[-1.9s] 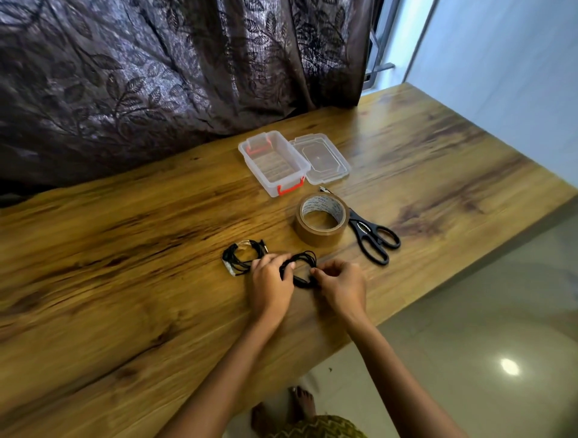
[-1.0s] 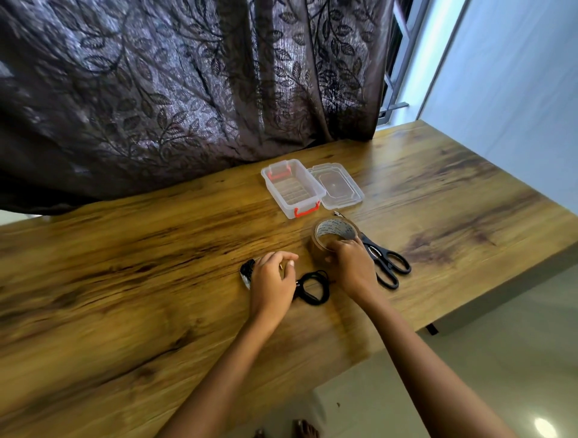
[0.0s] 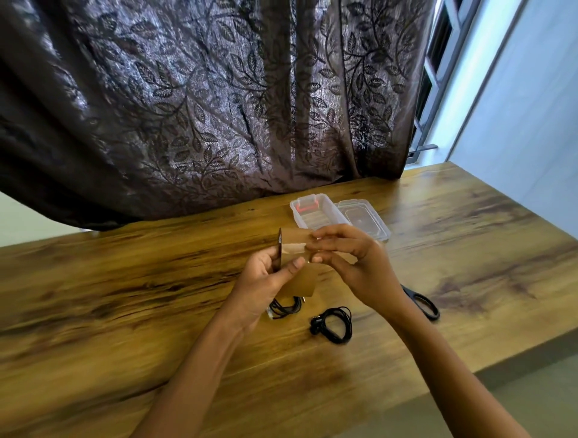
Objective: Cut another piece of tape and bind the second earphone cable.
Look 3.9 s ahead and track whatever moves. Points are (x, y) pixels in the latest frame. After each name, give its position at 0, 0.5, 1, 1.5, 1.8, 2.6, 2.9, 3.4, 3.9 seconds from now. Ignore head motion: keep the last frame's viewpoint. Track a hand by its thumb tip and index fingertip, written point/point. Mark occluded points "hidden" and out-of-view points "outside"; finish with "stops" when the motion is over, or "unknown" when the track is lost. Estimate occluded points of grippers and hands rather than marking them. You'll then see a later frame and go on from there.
brown tape roll: (296, 263) (298, 258) (300, 255) (292, 260) (301, 269) (320, 268) (317, 271) (298, 268) (273, 246)
black scissors: (419, 303) (419, 303) (419, 303) (419, 303) (419, 303) (391, 284) (393, 285) (388, 273) (361, 236)
left hand: (305, 259)/(309, 244) (308, 254)/(311, 237) (311, 263)/(312, 242) (295, 228)/(299, 222) (296, 224)/(299, 225) (317, 221)/(320, 226) (313, 225)/(317, 230) (297, 220)/(300, 225) (266, 193)/(273, 200)
right hand: (313, 254)/(305, 238) (315, 234)/(309, 235) (322, 217)/(317, 222) (308, 223)/(302, 227) (310, 226)/(304, 229) (401, 297)/(404, 294) (410, 310)/(414, 305) (394, 289)/(395, 280) (362, 279)/(371, 244)

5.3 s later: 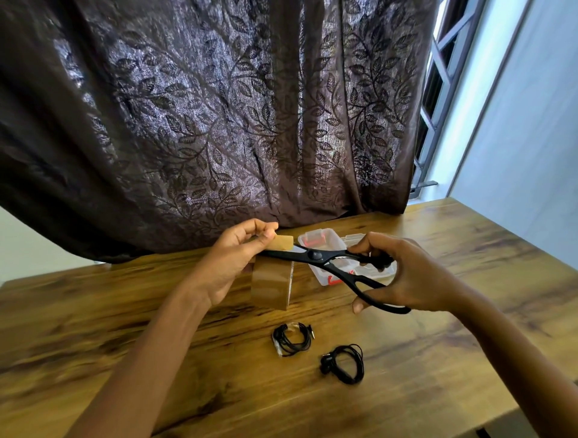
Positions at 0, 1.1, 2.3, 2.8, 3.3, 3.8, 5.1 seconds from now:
brown tape roll: (272, 283) (271, 276) (299, 308) (312, 312) (332, 306) (366, 300) (369, 299)
black scissors: (334, 266) (327, 265) (409, 322) (427, 332) stops
cut strip of brown tape: hidden (260, 229) (303, 262) (315, 267) (325, 273) (320, 291) (358, 312)
left hand: (274, 229)/(283, 233) (253, 223)/(256, 228) (295, 255)/(302, 263) (307, 258)/(316, 269) (317, 265)/(327, 273) (310, 283)/(321, 287) (327, 305)/(335, 311)
right hand: (348, 305)/(346, 263) (342, 291)/(344, 260) (418, 343)/(424, 344) (370, 314)/(371, 310) (338, 326)/(335, 303) (368, 315)/(366, 310) (371, 316)/(362, 321)

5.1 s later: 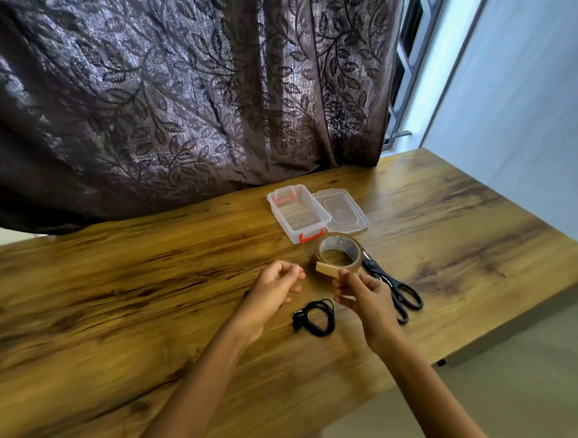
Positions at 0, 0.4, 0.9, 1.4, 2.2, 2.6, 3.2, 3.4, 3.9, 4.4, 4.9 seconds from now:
cut strip of brown tape: (329, 269) (336, 281) (337, 286) (338, 287) (343, 254) (345, 254) (345, 236) (353, 229) (357, 231) (347, 229) (336, 222)
coiled black earphones: (315, 318) (320, 317) (321, 318) (316, 318) (312, 283) (301, 255) (279, 245) (278, 241) (275, 235) (271, 238) (281, 249)
left hand: (296, 265)/(304, 270) (315, 299)/(310, 291) (313, 300)/(313, 294) (320, 299)/(321, 299) (312, 263)/(317, 263) (293, 234)/(297, 234) (268, 227)/(264, 220) (267, 228)/(262, 220) (259, 230)/(257, 225) (247, 236)/(247, 234) (266, 251)/(265, 248)
right hand: (341, 272)/(333, 278) (346, 286)/(327, 299) (346, 294)/(329, 303) (349, 296)/(333, 303) (349, 263)/(321, 284) (350, 265)/(313, 303) (350, 251)/(305, 266) (349, 243)/(297, 258) (347, 243)/(289, 243) (341, 247)/(293, 239) (334, 240)/(296, 241)

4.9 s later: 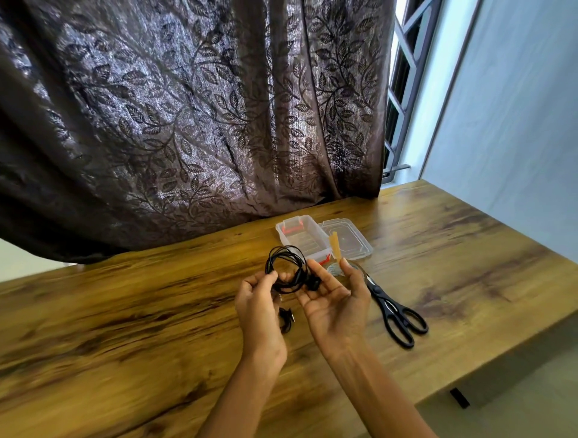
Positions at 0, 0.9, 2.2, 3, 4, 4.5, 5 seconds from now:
cut strip of brown tape: (336, 246) (330, 252) (307, 249) (303, 255) (313, 250) (310, 252) (312, 254)
coiled black earphones: (288, 269) (293, 285) (289, 282) (294, 279) (307, 274) (309, 276) (308, 280)
left hand: (275, 272)/(275, 270) (280, 266)/(287, 264) (297, 250)/(303, 249) (293, 252)/(298, 252) (303, 252)/(301, 249) (305, 267)/(300, 251) (308, 269)/(302, 258)
right hand: (335, 261)/(302, 263) (333, 262)/(304, 270) (299, 264)/(303, 264) (312, 253)/(309, 249) (313, 261)/(322, 258) (311, 262)/(323, 252) (314, 262)/(329, 245)

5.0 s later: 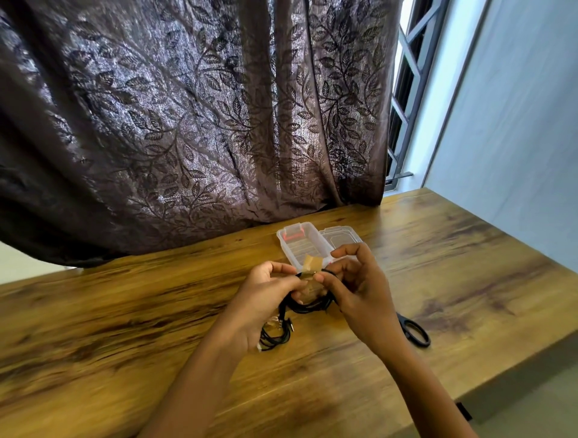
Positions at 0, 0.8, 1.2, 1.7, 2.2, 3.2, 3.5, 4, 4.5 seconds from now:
cut strip of brown tape: (312, 266) (313, 265) (315, 266) (315, 261) (310, 268) (300, 262) (297, 261) (290, 260) (286, 267)
coiled black earphones: (307, 292) (308, 290) (310, 290) (310, 287) (308, 284) (300, 281) (297, 280) (293, 281) (290, 286)
left hand: (308, 281)/(302, 268) (304, 281)/(295, 262) (304, 278)/(300, 254) (304, 273)/(306, 268) (302, 272)/(302, 262) (289, 263)/(292, 257) (288, 260)/(290, 255) (282, 263)/(283, 256) (280, 272)/(279, 264)
right hand: (314, 274)/(329, 257) (320, 275)/(324, 249) (324, 273)/(323, 251) (319, 265)/(327, 261) (319, 267)/(305, 261) (299, 282)/(302, 256) (299, 270)/(296, 248) (293, 263)/(290, 254) (292, 269)/(288, 265)

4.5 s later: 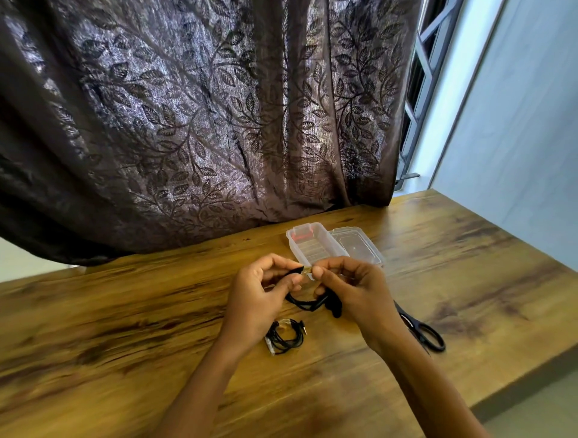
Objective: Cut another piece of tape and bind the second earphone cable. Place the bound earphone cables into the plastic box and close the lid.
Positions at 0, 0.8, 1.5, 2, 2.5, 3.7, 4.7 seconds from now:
cut strip of brown tape: (307, 270) (329, 336) (327, 340) stops
coiled black earphones: (310, 290) (331, 353) stops
coiled black earphones with white tag: (285, 336) (285, 336) (285, 336) (285, 336) (285, 336) (257, 285) (257, 296)
clear plastic box with red latches: (315, 247) (315, 247) (317, 248) (302, 252) (255, 282) stops
left hand: (302, 276)/(303, 268) (313, 353)/(313, 336) (309, 270)/(309, 273) (289, 264)/(286, 258) (239, 303)/(231, 293) (241, 307)/(236, 300) (241, 306)/(234, 300)
right hand: (316, 273)/(311, 269) (340, 337)/(334, 335) (339, 264)/(341, 260) (330, 262)/(327, 253) (285, 299)/(282, 284) (270, 268)/(266, 270) (313, 311)/(313, 308)

